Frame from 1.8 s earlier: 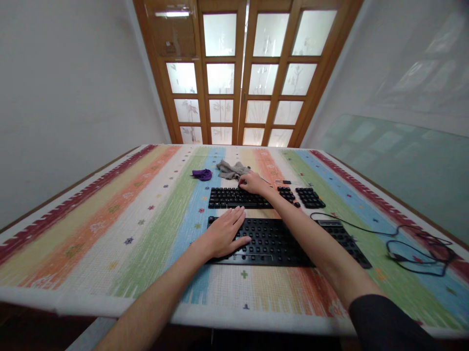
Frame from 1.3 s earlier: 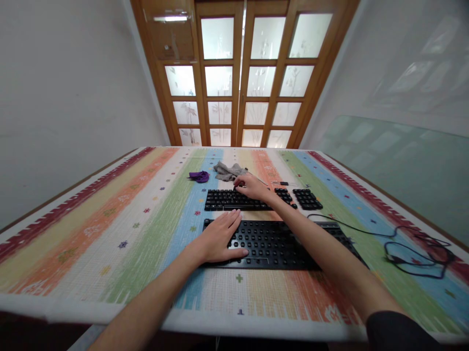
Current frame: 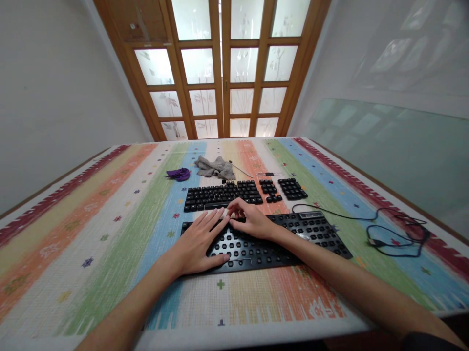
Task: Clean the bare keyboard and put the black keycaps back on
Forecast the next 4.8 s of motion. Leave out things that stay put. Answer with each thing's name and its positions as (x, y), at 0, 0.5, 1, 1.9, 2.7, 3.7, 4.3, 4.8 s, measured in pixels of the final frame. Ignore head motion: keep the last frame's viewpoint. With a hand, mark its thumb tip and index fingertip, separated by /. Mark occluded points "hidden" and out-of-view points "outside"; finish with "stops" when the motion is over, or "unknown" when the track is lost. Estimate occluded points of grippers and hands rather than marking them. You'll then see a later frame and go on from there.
black keycap: (224, 181) (224, 181) (224, 181) (224, 181) (223, 181) (232, 204) (232, 222) (233, 221)
right hand: (232, 221)/(228, 212) (232, 223)/(227, 214) (232, 223)/(227, 216) (234, 211)/(230, 211) (225, 182)/(221, 182) (234, 206)/(232, 202) (233, 225)/(233, 220) (236, 223)/(235, 222)

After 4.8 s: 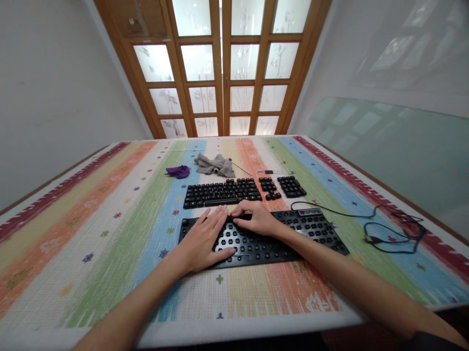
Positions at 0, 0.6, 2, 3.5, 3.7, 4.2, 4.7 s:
left hand: (234, 253)/(232, 211) (234, 253)/(237, 216) (235, 253)/(236, 217) (237, 214)/(233, 218) stops
right hand: (235, 220)/(234, 219) (235, 220)/(229, 209) (236, 219)/(230, 213) (247, 206)/(241, 208) (241, 193)/(236, 195) (229, 179)/(228, 182) (227, 179)/(224, 178)

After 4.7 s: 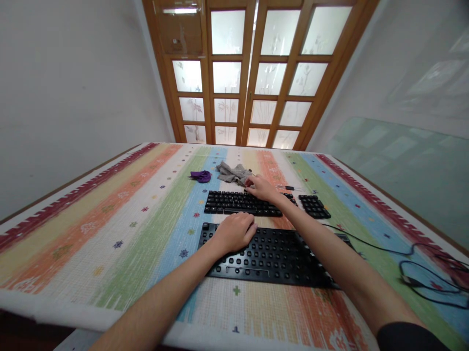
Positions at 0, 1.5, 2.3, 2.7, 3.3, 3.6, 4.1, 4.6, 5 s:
black keycap: (246, 188) (262, 225) (262, 224) (262, 225) (261, 225) (261, 225) (261, 226) hidden hidden
right hand: (248, 189)/(245, 188) (261, 228)/(263, 216) (261, 226)/(262, 217) (260, 228)/(261, 220) (260, 226)/(260, 221) (260, 227)/(260, 225) (259, 227)/(259, 226) (261, 219)/(259, 220) (258, 192)/(255, 192)

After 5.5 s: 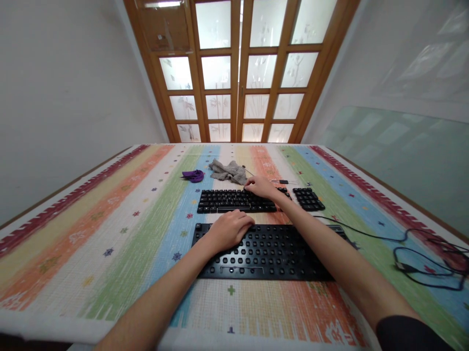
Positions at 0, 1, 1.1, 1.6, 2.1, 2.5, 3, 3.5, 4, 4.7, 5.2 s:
black keycap: (245, 187) (259, 222) (260, 223) (262, 222) (263, 226) (261, 227) hidden hidden hidden hidden hidden
black keycap: (253, 188) (253, 188) (253, 188) (253, 188) (253, 188) (253, 188) (253, 188) (253, 188) (251, 188) (253, 183) (273, 213)
right hand: (247, 187)/(244, 189) (259, 220)/(258, 214) (260, 224)/(258, 218) (260, 226)/(259, 218) (261, 228)/(259, 223) (261, 230)/(259, 227) (260, 205)/(258, 206) (256, 187)/(252, 189) (253, 187)/(250, 188) (253, 181)/(251, 180) (271, 211)/(272, 206)

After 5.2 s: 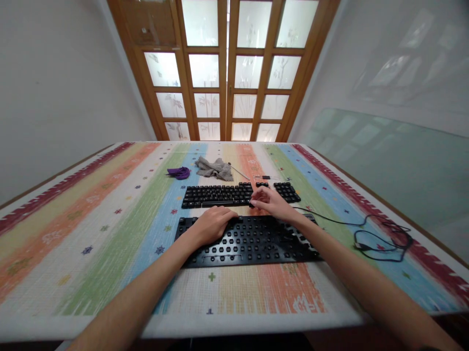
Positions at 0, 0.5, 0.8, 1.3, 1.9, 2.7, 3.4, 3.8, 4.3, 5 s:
black keycap: (251, 205) (251, 217) (251, 218) (253, 218) (253, 216) hidden hidden hidden hidden hidden
black keycap: (241, 183) (241, 183) (241, 183) (241, 183) (241, 183) (241, 183) (241, 183) (241, 183) (241, 182) (255, 214)
left hand: (228, 220)/(238, 220) (235, 221)/(242, 214) (240, 230)/(248, 219) (247, 229)/(253, 222) (249, 224)/(250, 224) (251, 228)/(249, 225) (250, 228)/(250, 224) (250, 227)/(251, 223) (249, 228)/(251, 222) (248, 227)/(251, 219)
right hand: (251, 204)/(253, 199) (251, 220)/(250, 214) (251, 219)/(249, 217) (252, 220)/(249, 216) (257, 218)/(250, 216) (254, 214)/(248, 216) (245, 182)/(241, 184) (243, 182)/(240, 184) (242, 182)/(241, 180) (256, 215)/(256, 212)

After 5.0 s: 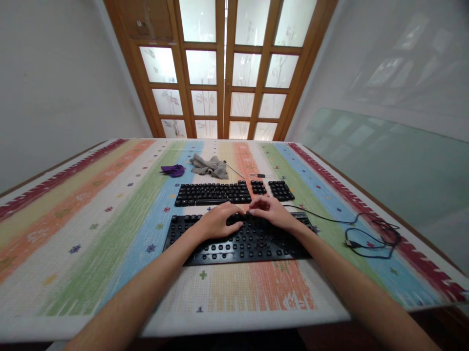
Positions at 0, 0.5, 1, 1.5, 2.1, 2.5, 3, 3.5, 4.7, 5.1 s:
black keycap: (240, 182) (240, 182) (240, 182) (240, 182) (239, 182) (239, 181) (240, 182) (253, 209) (255, 215) (256, 216)
right hand: (249, 213)/(249, 210) (250, 214)/(249, 213) (251, 217)/(248, 217) (251, 212)/(251, 210) (243, 183)/(241, 183) (240, 180)/(239, 182) (239, 181)/(242, 180) (253, 209)/(258, 205) (255, 216)/(255, 215) (256, 217)/(256, 214)

